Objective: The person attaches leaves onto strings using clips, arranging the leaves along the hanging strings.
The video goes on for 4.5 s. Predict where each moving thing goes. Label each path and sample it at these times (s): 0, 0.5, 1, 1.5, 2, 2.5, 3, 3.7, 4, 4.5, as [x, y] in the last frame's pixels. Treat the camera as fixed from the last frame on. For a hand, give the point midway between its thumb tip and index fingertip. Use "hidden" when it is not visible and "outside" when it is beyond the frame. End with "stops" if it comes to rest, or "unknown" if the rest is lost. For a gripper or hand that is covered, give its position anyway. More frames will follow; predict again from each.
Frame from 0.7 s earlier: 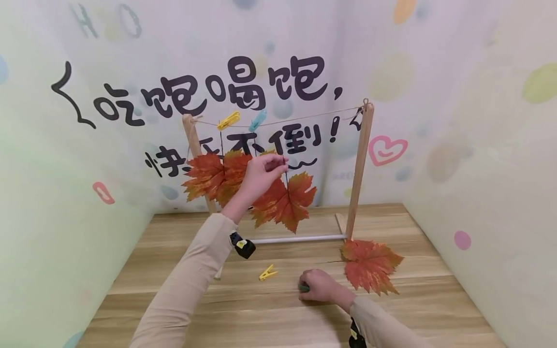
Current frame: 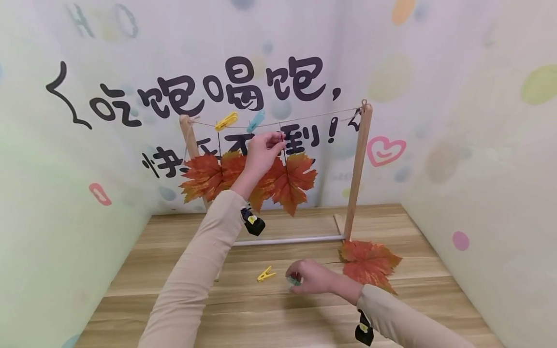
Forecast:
blue clothespin: [294, 280] [300, 229] [303, 170] [304, 115] [302, 108] [295, 114] stops
right hand: [289, 283] [295, 234] [302, 169] [309, 110] [309, 103] [301, 107] [298, 108] [304, 109] [310, 114] [325, 143]

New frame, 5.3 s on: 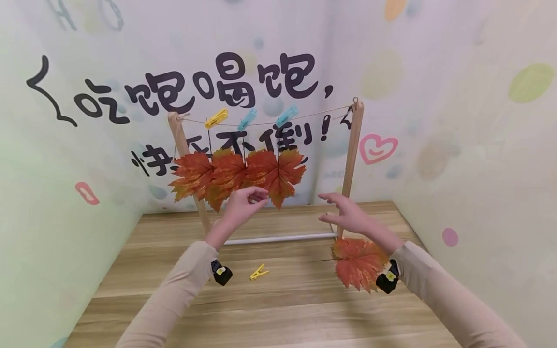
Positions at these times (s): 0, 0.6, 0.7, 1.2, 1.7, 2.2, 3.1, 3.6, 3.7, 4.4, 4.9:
red-orange maple leaf: [360, 263] [360, 263] [360, 263] [360, 263] [360, 263] [360, 263] [360, 262] [350, 263] [346, 263] [317, 254] [273, 251]
left hand: [267, 197] [263, 221] [264, 225] [279, 232] [299, 243] [308, 253] [313, 261] [311, 245] [311, 242] [296, 222] [274, 212]
right hand: [317, 207] [325, 233] [327, 235] [332, 245] [339, 253] [342, 260] [342, 265] [345, 258] [346, 255] [340, 242] [318, 246]

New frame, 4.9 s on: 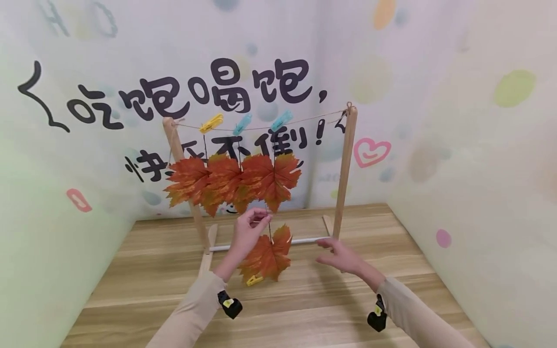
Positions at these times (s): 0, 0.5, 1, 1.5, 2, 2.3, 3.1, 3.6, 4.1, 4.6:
red-orange maple leaf: [269, 254] [241, 251] [228, 253] [226, 256] [240, 253] [253, 244] [282, 218] [296, 201] [303, 190] [309, 184]
yellow clothespin: [254, 279] [254, 279] [254, 279] [255, 283] [269, 298] [286, 283] [310, 237] [320, 196] [338, 158] [339, 125]
left hand: [270, 216] [242, 214] [231, 219] [231, 221] [243, 218] [257, 207] [293, 176] [305, 156] [311, 140] [312, 131]
right hand: [315, 250] [282, 268] [261, 275] [260, 281] [276, 297] [290, 283] [314, 234] [325, 195] [339, 154] [342, 122]

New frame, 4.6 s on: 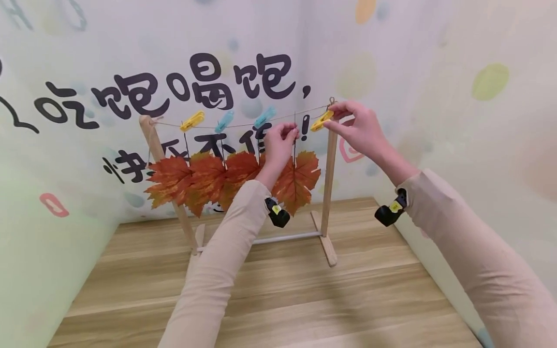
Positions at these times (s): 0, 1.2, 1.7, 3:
yellow clothespin: [322, 121] [306, 104] [303, 107] [302, 109]
left hand: [296, 127] [296, 123] [296, 124] [285, 140]
right hand: [325, 118] [312, 100] [307, 102] [316, 120]

